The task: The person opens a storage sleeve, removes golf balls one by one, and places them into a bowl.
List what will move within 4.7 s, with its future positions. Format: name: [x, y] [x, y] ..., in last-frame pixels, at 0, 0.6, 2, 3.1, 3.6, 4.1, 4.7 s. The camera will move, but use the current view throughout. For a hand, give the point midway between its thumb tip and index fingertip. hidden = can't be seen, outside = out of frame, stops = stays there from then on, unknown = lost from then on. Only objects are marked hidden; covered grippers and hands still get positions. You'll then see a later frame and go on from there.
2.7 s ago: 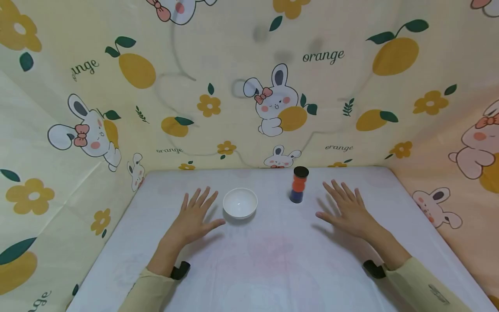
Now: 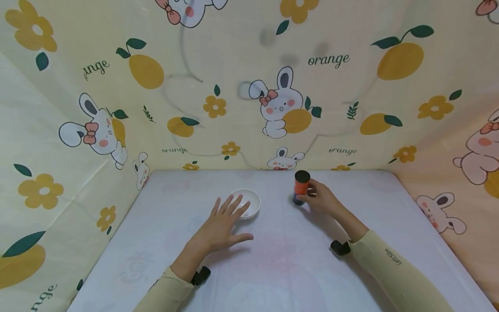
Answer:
clear plastic storage sleeve: [300, 191] [304, 194] [308, 212] [305, 226] [303, 229] [301, 234] [300, 240]
black round cap: [302, 176] [301, 180] [293, 205] [286, 221] [284, 226] [280, 232] [277, 237]
orange golf ball: [301, 184] [302, 187] [300, 209] [295, 224] [293, 227] [289, 232] [288, 238]
orange golf ball: [300, 191] [304, 194] [308, 213] [306, 227] [305, 230] [302, 234] [300, 240]
blue golf ball: [299, 199] [306, 205] [319, 218] [318, 230] [317, 233] [314, 236] [313, 242]
left hand: [256, 219] [261, 221] [272, 225] [286, 228] [288, 229] [287, 232] [285, 238]
right hand: [303, 191] [306, 195] [309, 216] [308, 228] [306, 232] [303, 236] [300, 242]

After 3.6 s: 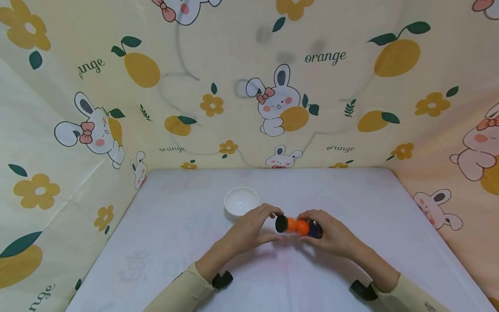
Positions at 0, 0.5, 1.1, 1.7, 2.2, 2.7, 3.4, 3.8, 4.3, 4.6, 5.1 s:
clear plastic storage sleeve: [301, 227] [299, 231] [297, 237] [299, 234] [301, 234] [301, 234] [299, 234] [301, 232] [301, 234] stops
black round cap: [281, 224] [278, 230] [275, 235] [277, 230] [278, 230] [278, 229] [276, 231] [277, 227] [277, 231] [279, 231] [275, 235]
orange golf ball: [291, 225] [287, 230] [286, 236] [287, 232] [289, 231] [288, 231] [286, 233] [287, 229] [287, 232] stops
orange golf ball: [302, 228] [300, 231] [298, 237] [299, 234] [302, 235] [302, 234] [300, 234] [302, 232] [301, 235] stops
blue golf ball: [315, 231] [312, 234] [311, 240] [312, 237] [315, 238] [315, 236] [314, 236] [316, 234] [316, 237] stops
left hand: [286, 227] [285, 230] [282, 236] [284, 232] [283, 234] [284, 232] [285, 233] [285, 230] [283, 234] [284, 235] [279, 239]
right hand: [304, 230] [301, 234] [298, 240] [300, 236] [302, 237] [303, 236] [301, 235] [303, 234] [303, 238] stops

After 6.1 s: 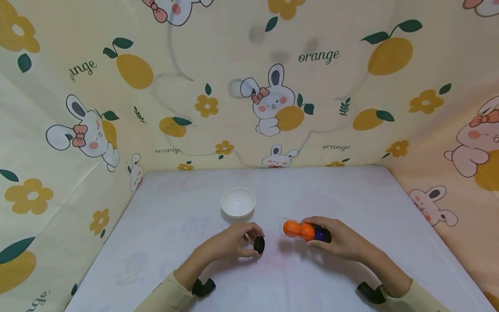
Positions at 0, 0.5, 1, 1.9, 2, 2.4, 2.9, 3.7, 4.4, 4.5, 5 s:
clear plastic storage sleeve: [306, 231] [305, 230] [304, 228] [300, 224] [299, 224] [297, 222] stops
orange golf ball: [292, 229] [290, 228] [289, 226] [285, 223] [284, 222] [282, 222] [282, 221] [282, 222] [274, 221] stops
orange golf ball: [307, 231] [305, 230] [305, 228] [301, 225] [301, 224] [299, 222] [298, 222] [299, 221] [290, 219] stops
blue golf ball: [321, 234] [319, 233] [319, 231] [316, 226] [315, 226] [313, 224] [313, 223] [313, 221] [307, 220] stops
left hand: [265, 245] [260, 249] [257, 247] [279, 223] [280, 223] [279, 222] [279, 223] [279, 223] stops
right hand: [308, 233] [306, 233] [307, 231] [303, 226] [303, 226] [301, 224] stops

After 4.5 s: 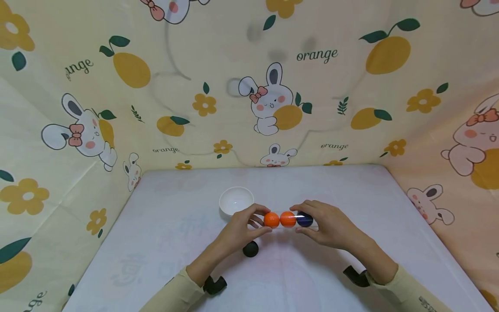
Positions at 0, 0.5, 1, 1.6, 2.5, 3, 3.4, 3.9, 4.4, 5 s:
orange golf ball: [271, 220] [269, 219] [261, 215] [249, 209] [240, 205] [236, 203] [232, 205] stops
orange golf ball: [288, 219] [286, 219] [285, 221] [285, 222] [287, 222] [286, 222] [286, 222] [284, 223] [281, 225] [271, 226]
blue golf ball: [304, 218] [302, 219] [302, 220] [302, 222] [303, 222] [303, 222] [302, 222] [300, 223] [298, 224] [288, 226]
left hand: [276, 221] [274, 220] [266, 216] [253, 211] [245, 206] [247, 205] [254, 210] [264, 221] [272, 224] [276, 227]

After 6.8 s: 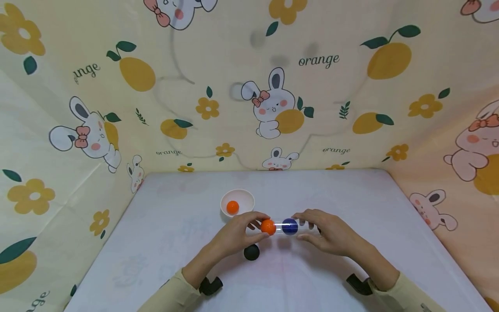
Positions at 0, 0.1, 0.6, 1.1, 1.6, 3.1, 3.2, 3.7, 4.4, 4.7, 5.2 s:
orange golf ball: [268, 227] [267, 226] [262, 221] [254, 213] [248, 207] [246, 202] [246, 202] [244, 207] stops
left hand: [273, 228] [273, 227] [267, 222] [259, 214] [255, 209] [251, 203] [251, 202] [252, 203] [266, 215] [273, 222] [278, 227]

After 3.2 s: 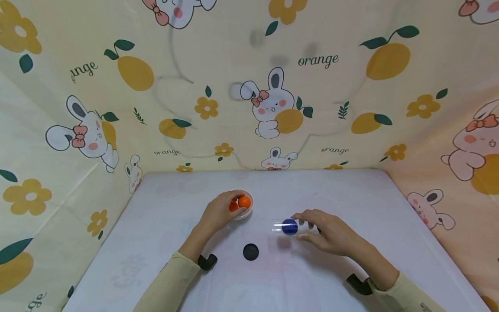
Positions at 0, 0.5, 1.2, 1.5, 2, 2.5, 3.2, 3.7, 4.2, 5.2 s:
blue golf ball: [289, 227] [288, 228] [286, 228] [286, 228] [287, 227] [287, 226] [287, 227] [277, 227] [271, 227] [253, 217]
left hand: [250, 202] [251, 203] [265, 215] [273, 222] [277, 227] [277, 227] [278, 227] [277, 227] [275, 227] [259, 218]

